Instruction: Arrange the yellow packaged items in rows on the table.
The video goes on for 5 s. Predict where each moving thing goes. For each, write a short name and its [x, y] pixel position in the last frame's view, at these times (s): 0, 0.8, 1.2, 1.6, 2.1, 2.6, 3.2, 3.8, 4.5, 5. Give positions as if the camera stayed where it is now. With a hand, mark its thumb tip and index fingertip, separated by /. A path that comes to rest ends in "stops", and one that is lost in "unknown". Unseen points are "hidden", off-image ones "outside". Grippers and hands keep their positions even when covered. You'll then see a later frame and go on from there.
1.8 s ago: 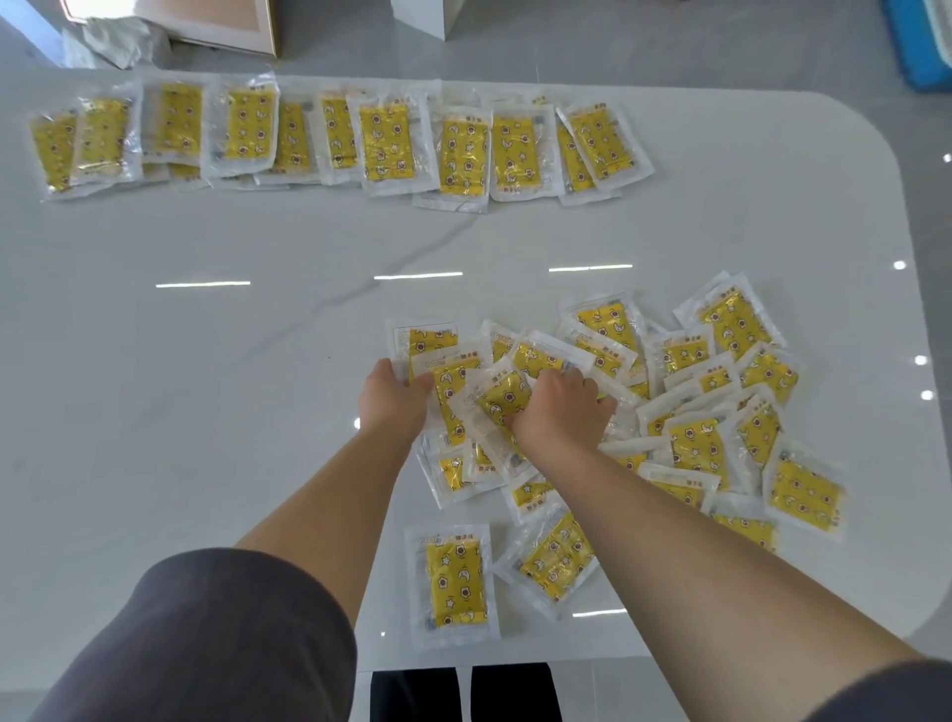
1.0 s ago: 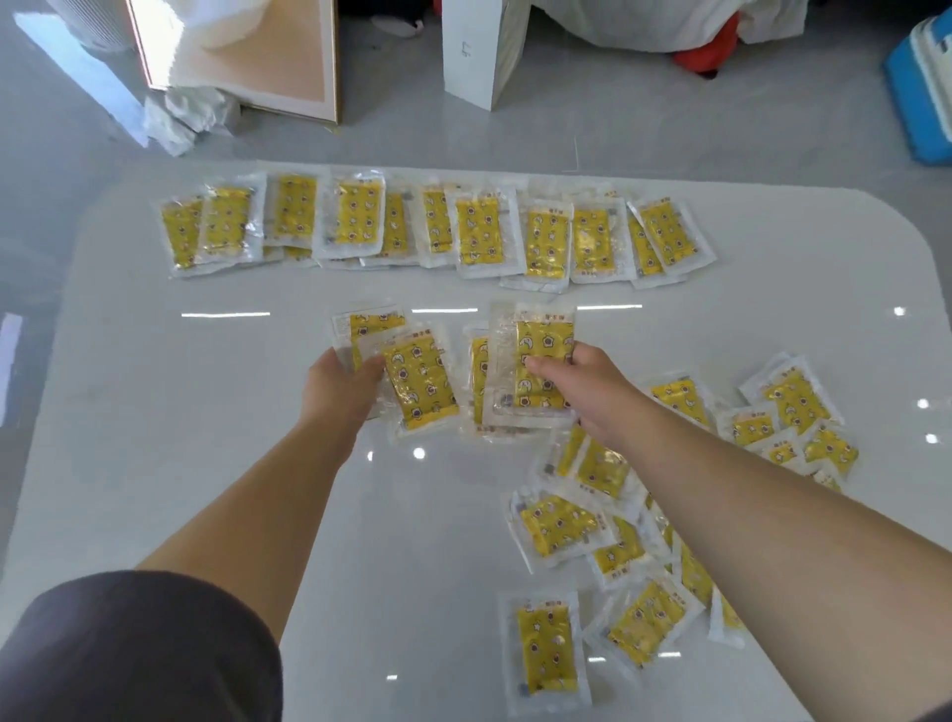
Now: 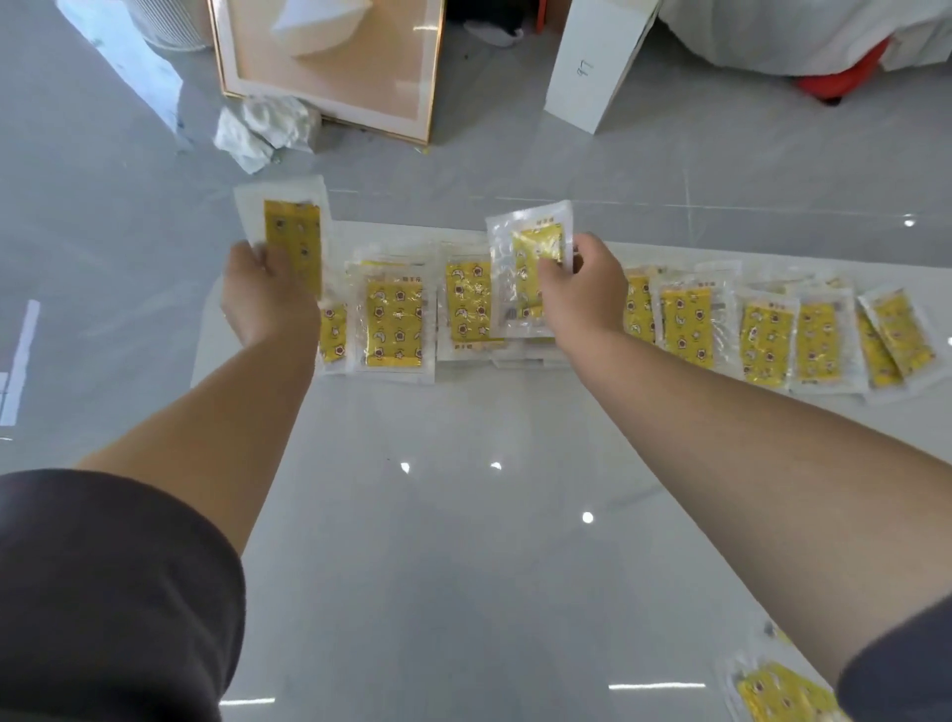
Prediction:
yellow packet in clear wrapper: [293, 246] [470, 296] [470, 296] [470, 296] [470, 296] [470, 296] [470, 296] [470, 296] [470, 296] hidden
yellow packet in clear wrapper: [535, 268] [633, 304] [633, 304] [633, 304] [633, 304] [633, 304] [633, 304] [633, 304] [633, 304] hidden
yellow packet in clear wrapper: outside outside outside outside outside outside [740, 630] [777, 588] [649, 454] [482, 298]
yellow packet in clear wrapper: hidden hidden hidden [863, 625] [863, 625] [860, 613] [880, 607] [846, 575] [854, 448] [649, 293]
yellow packet in clear wrapper: hidden hidden hidden [844, 619] [844, 619] [844, 619] [844, 619] [855, 607] [722, 448] [537, 292]
yellow packet in clear wrapper: hidden hidden hidden hidden hidden hidden [812, 579] [798, 521] [780, 448] [591, 303]
yellow packet in clear wrapper: [773, 701] [773, 701] [773, 701] [773, 701] [766, 702] [753, 690] [842, 714] stops
left hand: [264, 257]/[283, 268] [528, 388]/[507, 347] [668, 595]/[655, 562] outside outside outside [767, 636]/[719, 604] [794, 583]/[789, 580] [651, 443]/[638, 426] [463, 277]/[461, 266]
right hand: [551, 260]/[552, 267] [687, 416]/[699, 370] [786, 570]/[767, 534] outside/[840, 712] outside/[773, 669] [791, 687]/[756, 651] [859, 585]/[927, 617] [844, 573]/[837, 554] [847, 441]/[839, 430] [632, 279]/[642, 274]

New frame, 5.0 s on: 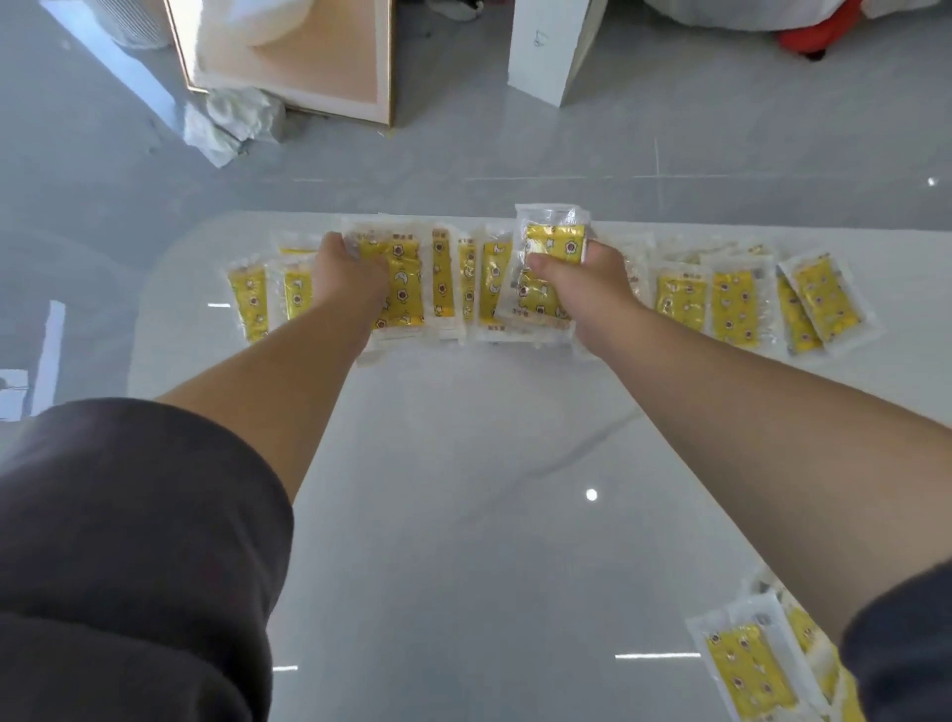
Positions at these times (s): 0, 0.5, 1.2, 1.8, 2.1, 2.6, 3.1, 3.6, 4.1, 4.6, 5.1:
yellow packet in clear wrapper: [394, 280] [396, 248] [496, 276] stops
yellow packet in clear wrapper: [550, 268] [583, 261] [695, 312] stops
yellow packet in clear wrapper: [442, 272] [429, 271] [413, 269] stops
yellow packet in clear wrapper: [495, 280] [587, 292] stops
yellow packet in clear wrapper: [751, 670] [751, 670] [751, 670] [751, 670] [751, 670] [762, 665] [844, 620] [861, 585] [921, 588] outside outside
yellow packet in clear wrapper: hidden hidden hidden hidden hidden [814, 557] [892, 537] [889, 523] outside outside outside
left hand: [368, 261]/[365, 250] [367, 230]/[365, 229] [550, 259]/[554, 254] [668, 517]/[657, 496] [758, 639]/[721, 576] [737, 603]/[727, 612] [832, 564]/[832, 577] [762, 518]/[774, 531] [798, 571]/[761, 550] [802, 574]/[762, 556] [852, 539]/[817, 512]
right hand: [528, 255]/[537, 250] [567, 238]/[599, 233] [714, 279]/[745, 262] [751, 499]/[755, 475] [805, 578]/[796, 549] [820, 575]/[826, 589] [867, 544]/[855, 535] [883, 565]/[851, 536] outside/[893, 554] outside outside/[941, 554]

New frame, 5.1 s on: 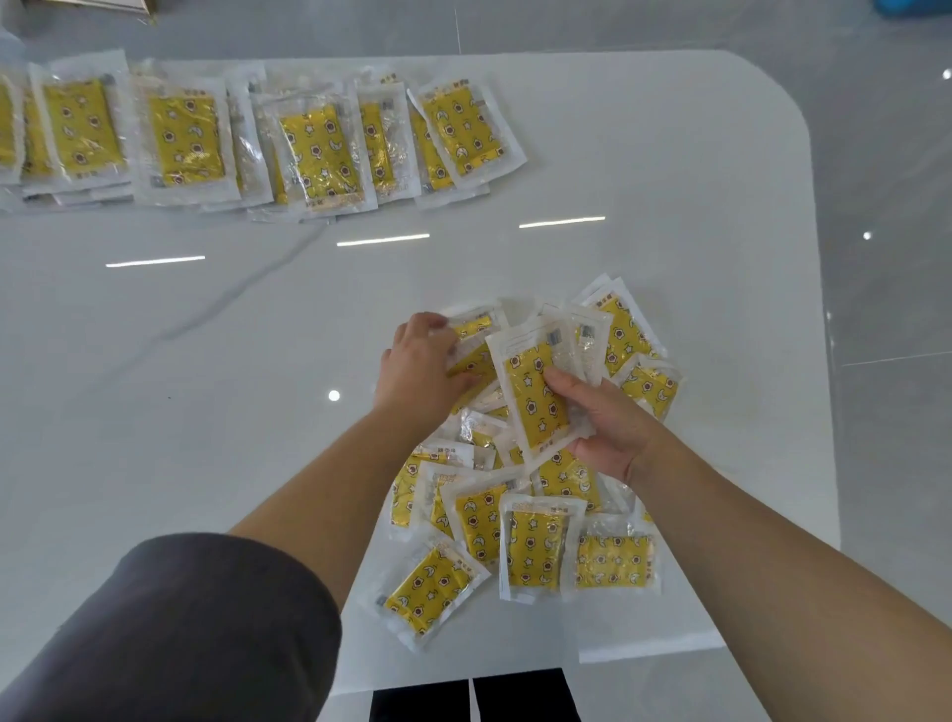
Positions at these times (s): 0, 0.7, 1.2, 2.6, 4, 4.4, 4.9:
yellow packet in clear wrapper: [535, 393] [544, 381] [523, 379] [407, 146] [414, 182] stops
yellow packet in clear wrapper: [470, 369] [489, 355] [423, 307] [220, 119] [254, 147] stops
yellow packet in clear wrapper: [580, 345] [592, 336] [553, 316] [340, 129] [353, 142] stops
yellow packet in clear wrapper: hidden hidden hidden hidden hidden [471, 461] [542, 467]
yellow packet in clear wrapper: hidden hidden hidden hidden [454, 494] [394, 492] [457, 455]
left hand: [477, 369]/[458, 350] [483, 358]/[477, 328] [426, 321]/[417, 304] [346, 185]/[350, 124] [438, 444]/[421, 457] [434, 394]/[411, 413] [457, 466]/[460, 467]
right hand: [543, 377]/[523, 365] [552, 364]/[538, 357] [514, 362]/[513, 353] [435, 106]/[453, 125] [541, 459]/[517, 443] [469, 482]/[486, 415] [495, 477]/[518, 435]

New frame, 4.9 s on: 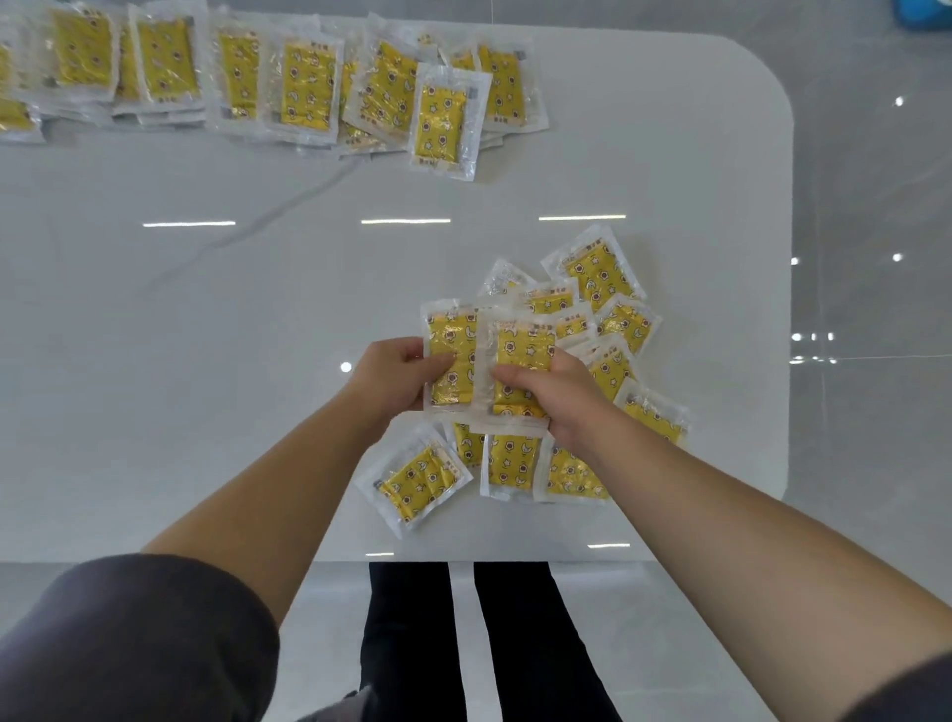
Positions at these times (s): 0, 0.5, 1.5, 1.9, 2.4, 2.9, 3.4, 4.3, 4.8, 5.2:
yellow packet in clear wrapper: [416, 482] [416, 482] [424, 436] [373, 220] [354, 49] [202, 24] [192, 53] [182, 54] stops
yellow packet in clear wrapper: [522, 368] [523, 382] [532, 397] [533, 258] [472, 86] [459, 49] [426, 57] [442, 74] stops
yellow packet in clear wrapper: hidden hidden hidden [480, 244] [415, 83] [322, 63] stops
yellow packet in clear wrapper: [452, 356] [444, 373] [433, 282] [429, 247] [396, 96] [241, 75] stops
yellow packet in clear wrapper: hidden hidden hidden hidden hidden [416, 56] [397, 108] stops
yellow packet in clear wrapper: hidden hidden hidden [472, 367] [472, 367] [472, 367] [472, 367] [472, 367] [471, 367] [466, 329]
left hand: [451, 358]/[454, 362] [460, 379]/[453, 371] [409, 441]/[392, 444] [374, 221]/[362, 225] [348, 56]/[337, 54] [190, 27]/[186, 38] [165, 55]/[156, 54] [459, 365]/[446, 337] [470, 351]/[453, 337] [442, 294]/[433, 293]
right hand: [481, 363]/[506, 347] [488, 381]/[514, 355] [508, 384]/[538, 367] [490, 229]/[535, 231] [424, 63]/[463, 60] [447, 39]/[448, 26] [400, 19]/[420, 23] [555, 311]/[546, 316] [545, 360]/[532, 352] [541, 342]/[544, 326]

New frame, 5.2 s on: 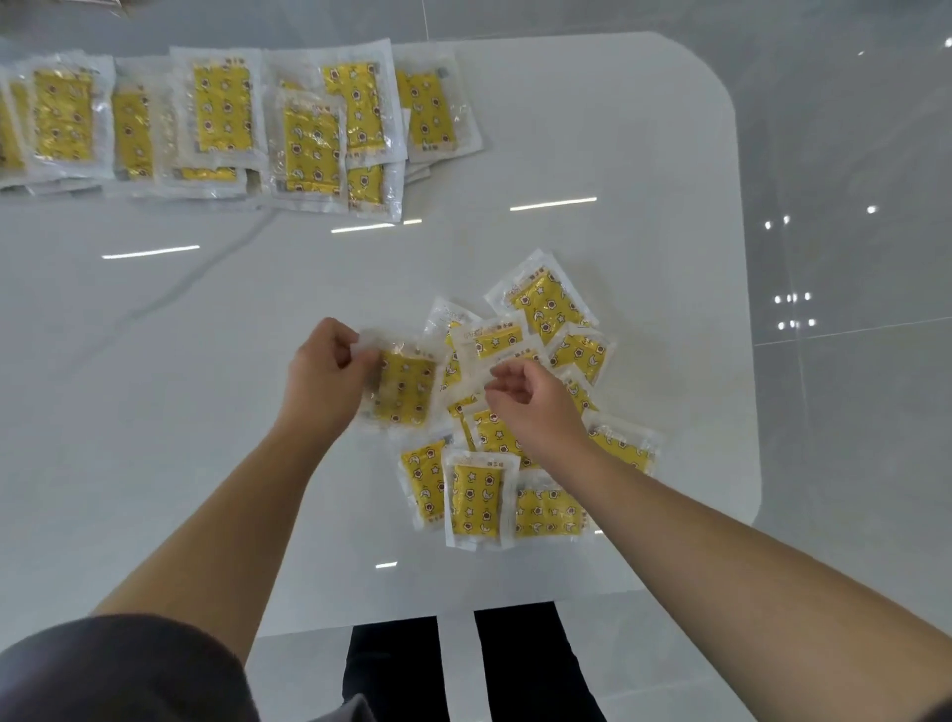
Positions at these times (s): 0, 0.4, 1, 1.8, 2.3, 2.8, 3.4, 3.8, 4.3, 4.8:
yellow packet in clear wrapper: [403, 387] [474, 391] [539, 417] [416, 367] [267, 409] [360, 416] [136, 236] [99, 118] [174, 119] [173, 116]
yellow packet in clear wrapper: [427, 479] [427, 479] [432, 504] [290, 367] [146, 432] [247, 439] outside outside outside outside
yellow packet in clear wrapper: [478, 499] [478, 499] [478, 499] [340, 364] [216, 414] [312, 419] [44, 209] outside outside outside
yellow packet in clear wrapper: hidden hidden hidden hidden hidden hidden hidden [40, 127] [61, 121] [61, 121]
left hand: [375, 351]/[362, 355] [405, 333]/[401, 345] [462, 451]/[433, 435] [304, 309]/[310, 318] [169, 373]/[180, 385] [256, 381]/[276, 392] outside/[5, 201] outside outside [227, 359]/[204, 335]
right hand: [486, 391]/[489, 371] [446, 386]/[464, 379] [515, 405]/[528, 400] [393, 372]/[387, 359] [230, 409]/[234, 400] [323, 414]/[330, 414] [81, 233]/[124, 235] [35, 92]/[126, 79] [171, 100]/[214, 87] [374, 322]/[393, 301]

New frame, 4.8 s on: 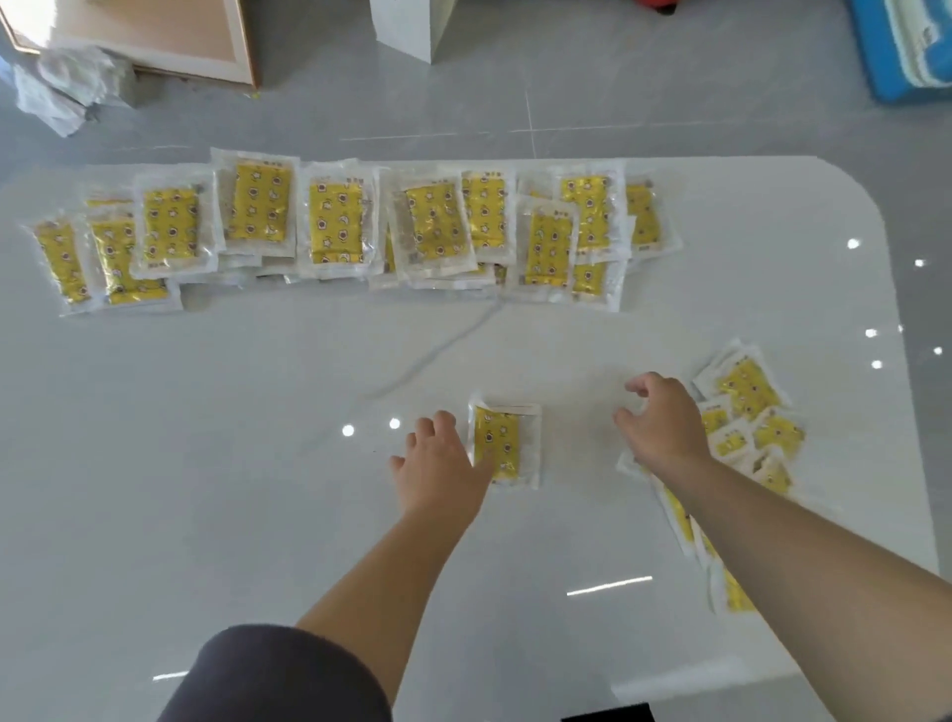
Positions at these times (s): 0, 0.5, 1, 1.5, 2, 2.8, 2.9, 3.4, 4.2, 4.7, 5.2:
yellow packet in clear wrapper: [498, 442] [505, 426] [670, 490] [670, 489] [613, 480] [579, 460] [585, 456] [559, 469] [592, 458] [549, 392] [443, 186]
yellow packet in clear wrapper: hidden [686, 514] [686, 514] [686, 514] [644, 504] [615, 485] [619, 482] [597, 494] [624, 487] [595, 420] [468, 250]
bunch of yellow packets in clear wrappers: [729, 442] [729, 442] [745, 450] [765, 429] [789, 420] [761, 384] [765, 387] [732, 389] [751, 396] [765, 325] [568, 225]
left hand: [486, 445]/[449, 419] [531, 438]/[485, 437] [664, 507]/[655, 489] [668, 503]/[657, 484] [614, 490]/[611, 474] [579, 468]/[576, 454] [584, 464]/[579, 452] [561, 478]/[556, 466] [589, 469]/[586, 459] [552, 400]/[552, 384] [427, 203]/[434, 193]
right hand: [619, 409]/[626, 388] [719, 460]/[721, 409] [737, 439]/[760, 440] [777, 418]/[771, 406] [777, 414]/[778, 390] [763, 379]/[769, 370] [772, 380]/[776, 368] [731, 387]/[729, 349] [733, 389]/[736, 372] [747, 305]/[794, 299] [572, 193]/[601, 172]

